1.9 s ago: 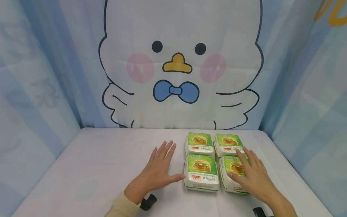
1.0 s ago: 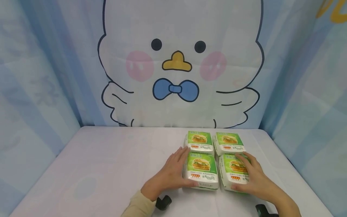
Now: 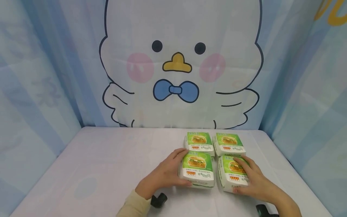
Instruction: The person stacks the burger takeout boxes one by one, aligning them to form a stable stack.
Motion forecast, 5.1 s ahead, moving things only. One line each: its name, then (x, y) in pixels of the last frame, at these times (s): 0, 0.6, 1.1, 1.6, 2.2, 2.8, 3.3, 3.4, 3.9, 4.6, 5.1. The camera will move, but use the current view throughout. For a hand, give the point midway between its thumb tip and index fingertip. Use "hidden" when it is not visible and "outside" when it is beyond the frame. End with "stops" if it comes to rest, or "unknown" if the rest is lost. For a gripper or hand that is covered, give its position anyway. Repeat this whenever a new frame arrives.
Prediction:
green and white burger box: (197, 169) (183, 159) (169, 156) (159, 156) (159, 161) (151, 168) stops
green and white burger box: (235, 174) (235, 175) (235, 174) (234, 174) (234, 173) (232, 171) (222, 163) (219, 161) (200, 153) (176, 153) (163, 155)
left hand: (191, 165) (177, 157) (165, 154) (156, 154) stops

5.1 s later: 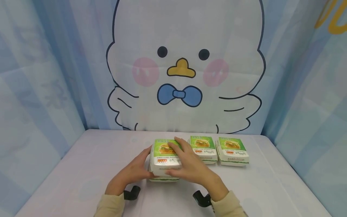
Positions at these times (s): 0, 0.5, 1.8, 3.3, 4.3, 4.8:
left hand: (159, 159) (159, 158) (164, 152) stops
right hand: (168, 157) (166, 155) (202, 143) (223, 151) (225, 153) (227, 153)

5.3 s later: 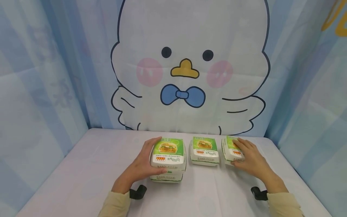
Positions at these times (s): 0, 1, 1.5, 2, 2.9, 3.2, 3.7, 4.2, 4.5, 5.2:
green and white burger box: (236, 151) (224, 140) (208, 137) (190, 136) (172, 140) (170, 141) stops
right hand: (233, 151) (222, 143) (207, 139) (190, 139) (171, 143) (172, 142) (172, 143) (174, 145) (176, 145) (191, 147)

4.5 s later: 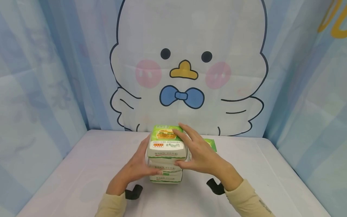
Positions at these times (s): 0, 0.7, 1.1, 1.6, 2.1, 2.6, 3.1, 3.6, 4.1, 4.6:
green and white burger box: (205, 149) (205, 149) (205, 149) (205, 149) (204, 149) (205, 149) (205, 150) (205, 147) (207, 139) (206, 128)
left hand: (160, 151) (159, 144) (160, 143) (160, 141) unknown
right hand: (175, 146) (191, 148) (198, 150) (201, 150) (201, 153) (201, 155) (201, 154) (202, 152) (205, 145) (206, 139)

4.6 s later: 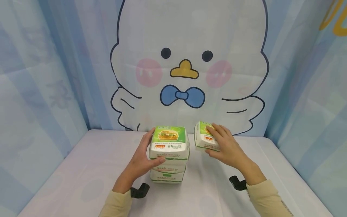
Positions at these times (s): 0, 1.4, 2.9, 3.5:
green and white burger box: (209, 136) (202, 116) (173, 124) (171, 125)
right hand: (207, 139) (200, 119) (169, 128) (170, 128)

